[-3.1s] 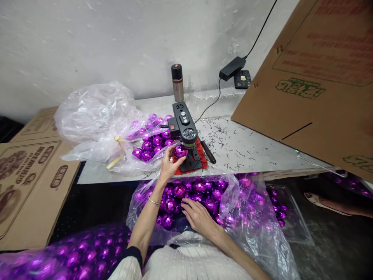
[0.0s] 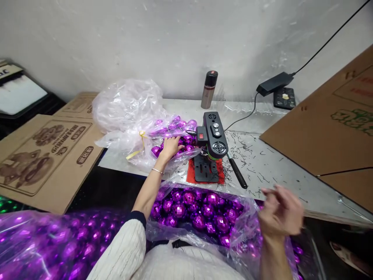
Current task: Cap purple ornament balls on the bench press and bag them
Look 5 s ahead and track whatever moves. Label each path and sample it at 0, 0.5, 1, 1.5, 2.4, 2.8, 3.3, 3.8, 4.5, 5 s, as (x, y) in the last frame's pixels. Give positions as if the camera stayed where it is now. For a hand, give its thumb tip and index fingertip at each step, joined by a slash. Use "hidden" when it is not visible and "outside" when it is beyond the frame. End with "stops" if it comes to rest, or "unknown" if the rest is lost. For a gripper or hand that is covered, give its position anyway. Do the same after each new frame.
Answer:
purple ornament ball: hidden (178, 152) (201, 164) (204, 166) (207, 165) (207, 165) (207, 165) (203, 190) hidden hidden
press lever with black handle: (238, 174) (238, 174) (238, 174) (238, 174) (233, 180) (231, 182) (225, 181) (238, 175) stops
left hand: (183, 146)/(181, 139) (173, 150)/(175, 150) (205, 169)/(198, 158) (209, 172)/(203, 160) (213, 172)/(206, 158) (213, 171)/(206, 159) (213, 171)/(206, 157) (208, 201)/(204, 178) (190, 145)/(185, 137) (181, 141)/(179, 135)
right hand: (265, 194)/(278, 189) (234, 189)/(237, 183) (234, 203)/(235, 195) (230, 205)/(229, 196) (228, 177)/(223, 181) (227, 183)/(222, 183) (222, 182)/(219, 182) (236, 170)/(225, 171) (230, 172)/(226, 181) (231, 171)/(226, 180)

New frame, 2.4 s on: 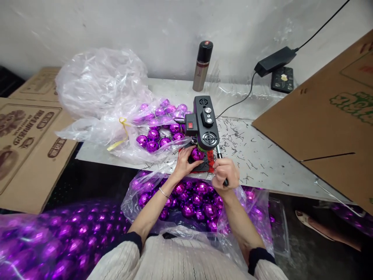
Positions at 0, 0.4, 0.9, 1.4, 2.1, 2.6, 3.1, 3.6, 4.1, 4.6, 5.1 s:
purple ornament ball: (198, 154) (197, 154) (197, 154) (193, 180) hidden hidden hidden hidden hidden hidden hidden
purple ornament ball: hidden hidden hidden hidden hidden (163, 130) (184, 151) (194, 154) stops
press lever with black handle: (223, 172) (220, 172) (214, 172) (229, 168) (225, 170) (226, 169) (231, 167) (230, 169) (223, 172) (220, 172) (215, 171)
left hand: (203, 161)/(197, 147) (203, 161)/(197, 148) (203, 161)/(197, 146) (197, 190)/(194, 168) (179, 133)/(174, 125) (168, 129)/(166, 122) (186, 154)/(178, 144) (198, 161)/(191, 147) (201, 161)/(195, 147) stops
right hand: (219, 169)/(213, 173) (217, 175)/(211, 173) (212, 173)/(208, 173) (227, 162)/(215, 163) (221, 164)/(215, 173) (221, 163)/(216, 173) (228, 159)/(220, 170) (224, 161)/(217, 171) (217, 168)/(212, 174) (217, 172)/(211, 174) (214, 172)/(208, 174)

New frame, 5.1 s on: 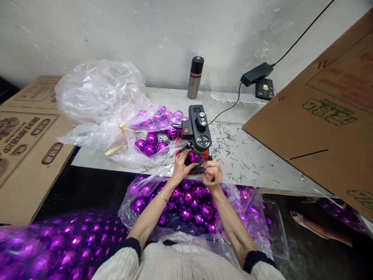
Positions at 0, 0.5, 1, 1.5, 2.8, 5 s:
purple ornament ball: (194, 156) (189, 172) (187, 191) (156, 185) hidden hidden
purple ornament ball: hidden hidden hidden hidden (162, 137) (194, 156)
press lever with black handle: (212, 170) (222, 165) (220, 167) (220, 167) (219, 167) (214, 169)
left hand: (198, 163)/(192, 150) (193, 184)/(189, 164) (191, 203)/(188, 182) (160, 188)/(155, 178) (160, 134)/(163, 131) (198, 162)/(192, 150)
right hand: (210, 171)/(205, 174) (220, 160)/(211, 167) (217, 163)/(211, 170) (218, 163)/(212, 172) (215, 163)/(210, 171) (210, 171)/(205, 173)

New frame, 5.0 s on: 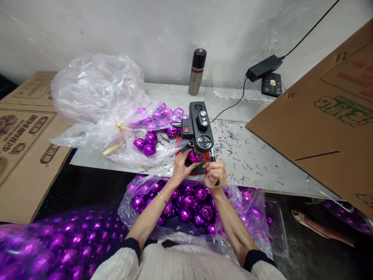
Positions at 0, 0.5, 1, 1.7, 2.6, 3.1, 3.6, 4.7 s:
purple ornament ball: (195, 156) (186, 163) (180, 196) hidden hidden hidden hidden hidden
purple ornament ball: hidden hidden hidden (158, 135) (187, 158) (190, 156) (194, 155) (195, 156)
press lever with black handle: (215, 172) (226, 168) (223, 171) (221, 170) (223, 170) (222, 171) (222, 171) (217, 172)
left hand: (199, 163)/(193, 150) (190, 173)/(182, 156) (187, 205)/(185, 184) (162, 142)/(160, 129) (190, 160)/(185, 152) (195, 161)/(190, 149) (199, 162)/(192, 149) (200, 163)/(193, 150)
right hand: (211, 174)/(205, 176) (224, 164)/(214, 169) (221, 166)/(211, 171) (218, 166)/(211, 174) (219, 165)/(212, 173) (219, 166)/(212, 174) (217, 166)/(212, 174) (215, 174)/(208, 177)

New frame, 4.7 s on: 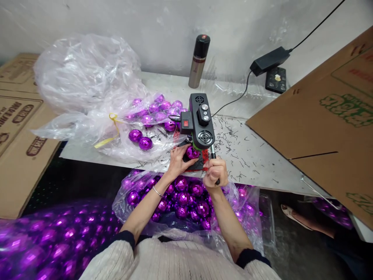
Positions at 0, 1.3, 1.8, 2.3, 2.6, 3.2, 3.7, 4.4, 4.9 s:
purple ornament ball: (146, 143) (146, 143) (148, 143) (148, 137) (162, 147) (185, 151) (193, 153) stops
press lever with black handle: (215, 170) (222, 167) (221, 168) (221, 168) (222, 169) (228, 165) (225, 166) (216, 170) (215, 170)
left hand: (197, 159)/(191, 145) (200, 210)/(206, 194) (156, 143)/(157, 140) (154, 140)/(148, 129) (157, 144)/(159, 138) (189, 154)/(184, 146) (198, 159)/(192, 144) stops
right hand: (214, 171)/(206, 174) (215, 161)/(205, 160) (217, 163)/(211, 171) (216, 162)/(210, 172) (216, 162)/(210, 171) (224, 154)/(216, 166) (220, 159)/(213, 169) (213, 170)/(207, 173) (212, 172)/(205, 173)

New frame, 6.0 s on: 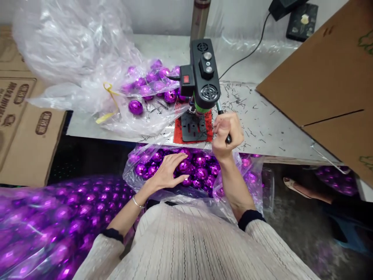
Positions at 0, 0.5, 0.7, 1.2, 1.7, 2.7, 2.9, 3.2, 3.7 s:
purple ornament ball: (136, 107) (134, 106) (139, 104) (167, 120) (177, 124) (195, 123) stops
press lever with black handle: (224, 128) (223, 132) (223, 131) (228, 125) (227, 127) (224, 131) (219, 135) (218, 135) (213, 136)
left hand: (187, 176)/(189, 158) (143, 109)/(139, 100) (147, 107)/(139, 98) (160, 116)/(168, 117) (179, 125)/(176, 117) (201, 131)/(194, 118) stops
right hand: (223, 123)/(212, 133) (219, 125)/(213, 136) (219, 125)/(213, 136) (224, 118)/(215, 131) (223, 119)/(215, 132) (218, 127)/(212, 135) (216, 133)/(209, 139) (217, 135)/(209, 139) (213, 137)/(206, 141)

